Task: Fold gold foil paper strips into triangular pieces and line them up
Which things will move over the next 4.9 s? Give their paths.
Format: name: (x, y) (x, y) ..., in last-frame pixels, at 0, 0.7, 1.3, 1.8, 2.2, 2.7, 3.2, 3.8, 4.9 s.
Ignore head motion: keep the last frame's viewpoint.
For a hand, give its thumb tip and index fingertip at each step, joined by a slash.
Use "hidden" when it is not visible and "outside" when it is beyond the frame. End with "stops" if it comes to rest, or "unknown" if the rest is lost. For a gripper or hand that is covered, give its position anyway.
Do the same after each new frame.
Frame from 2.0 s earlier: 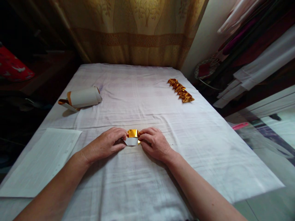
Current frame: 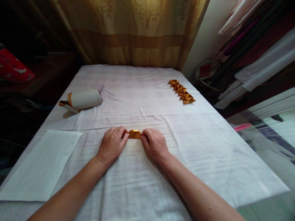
small folded gold foil piece: (135, 134) (132, 134) (143, 131) (141, 135) (144, 136) (136, 136) (136, 137) stops
left hand: (127, 134)/(126, 135) (128, 134)/(126, 136) (127, 133)/(126, 134) (140, 154)/(142, 137) (139, 153)/(142, 138) (135, 154)/(135, 139) (138, 148)/(140, 137) (126, 153)/(130, 141) (129, 137)/(129, 137)
right hand: (143, 135)/(142, 137) (136, 140)/(134, 131) (143, 145)/(144, 129) (142, 152)/(139, 134) (151, 152)/(147, 135) (135, 146)/(135, 130) (140, 150)/(139, 133) (140, 149)/(138, 134) (143, 132)/(144, 133)

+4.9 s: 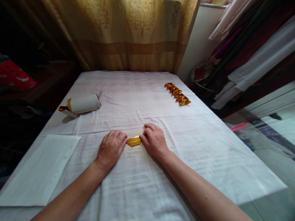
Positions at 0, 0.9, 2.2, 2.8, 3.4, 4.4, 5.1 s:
small folded gold foil piece: (134, 141) (135, 140) (134, 128) (128, 116) stops
left hand: (127, 139)/(126, 140) (127, 141)/(125, 142) (127, 128)/(128, 128) (124, 120)/(124, 120) (121, 122)/(122, 119) (120, 120)/(122, 116) (121, 118)/(121, 117)
right hand: (141, 134)/(142, 136) (143, 135)/(142, 136) (143, 129)/(139, 129) (134, 114)/(133, 114) (133, 117)/(130, 115) (135, 115)/(130, 113) (134, 116)/(128, 113)

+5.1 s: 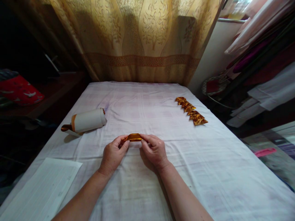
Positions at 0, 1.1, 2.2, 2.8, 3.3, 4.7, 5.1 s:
small folded gold foil piece: (135, 138) (136, 141) (135, 141) (135, 142) (136, 141) (203, 126) (204, 127)
right hand: (144, 140)/(137, 136) (143, 138)/(140, 140) (142, 138)/(139, 142) (142, 139)/(139, 143) (143, 139)/(141, 142) (212, 130)/(210, 128) (212, 128)/(211, 127)

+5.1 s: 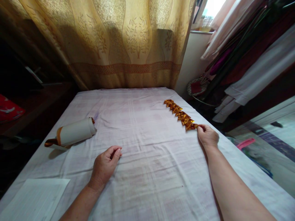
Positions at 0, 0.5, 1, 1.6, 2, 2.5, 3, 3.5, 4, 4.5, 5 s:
gold foil sheet with white backing: hidden hidden hidden hidden hidden hidden (78, 132) (78, 134) (133, 154) (134, 161) (131, 154)
left hand: (120, 150)/(121, 150) (120, 150)/(121, 150) (119, 149)/(121, 149) (119, 148)/(120, 148) (119, 149)/(120, 149) (110, 144)/(111, 145) (83, 137)/(75, 125) (80, 135)/(80, 128) (137, 165)/(133, 152) (135, 181)/(134, 160) (131, 165)/(128, 158)
right hand: (199, 127)/(198, 126) (198, 127)/(199, 125) (198, 130)/(200, 125) (181, 132)/(178, 127) (155, 141)/(151, 139) (157, 139)/(152, 137) (157, 139)/(152, 137) (156, 139)/(152, 137) (156, 138)/(151, 136) (155, 139)/(151, 137) (144, 159)/(136, 147)

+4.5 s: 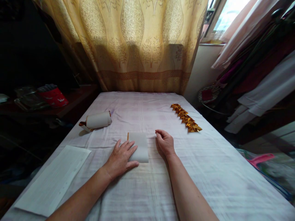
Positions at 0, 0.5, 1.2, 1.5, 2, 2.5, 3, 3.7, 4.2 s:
gold foil sheet with white backing: (138, 148) (136, 142) (141, 149) (141, 146) (141, 147) stops
left hand: (137, 162)/(138, 147) (135, 149)/(133, 144) (133, 149)/(135, 146) (134, 143)/(135, 137) (135, 145)/(134, 142) (134, 145)/(135, 143) (135, 143)/(136, 138) (134, 142)/(135, 139) (134, 140)/(135, 141)
right hand: (157, 133)/(154, 132) (146, 145)/(140, 135) (148, 147)/(146, 150) (150, 144)/(148, 144) (148, 143)/(148, 141) (149, 144)/(147, 144) (150, 145)/(148, 141) (150, 143)/(147, 144) (149, 143)/(147, 143)

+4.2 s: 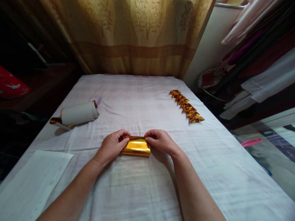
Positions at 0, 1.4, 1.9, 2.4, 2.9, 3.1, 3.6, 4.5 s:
left hand: (128, 138)/(130, 137) (132, 143)/(130, 142) (132, 144)/(130, 141) (134, 148)/(131, 141) (133, 149)/(130, 142) (137, 149)/(131, 142) (133, 151)/(131, 142) (126, 153)/(129, 139)
right hand: (147, 139)/(143, 140) (147, 137)/(144, 138) (138, 143)/(136, 144) (137, 149)/(140, 149) (149, 150)/(144, 145) (150, 150)/(144, 144) (150, 150)/(144, 144) (124, 166)/(128, 144)

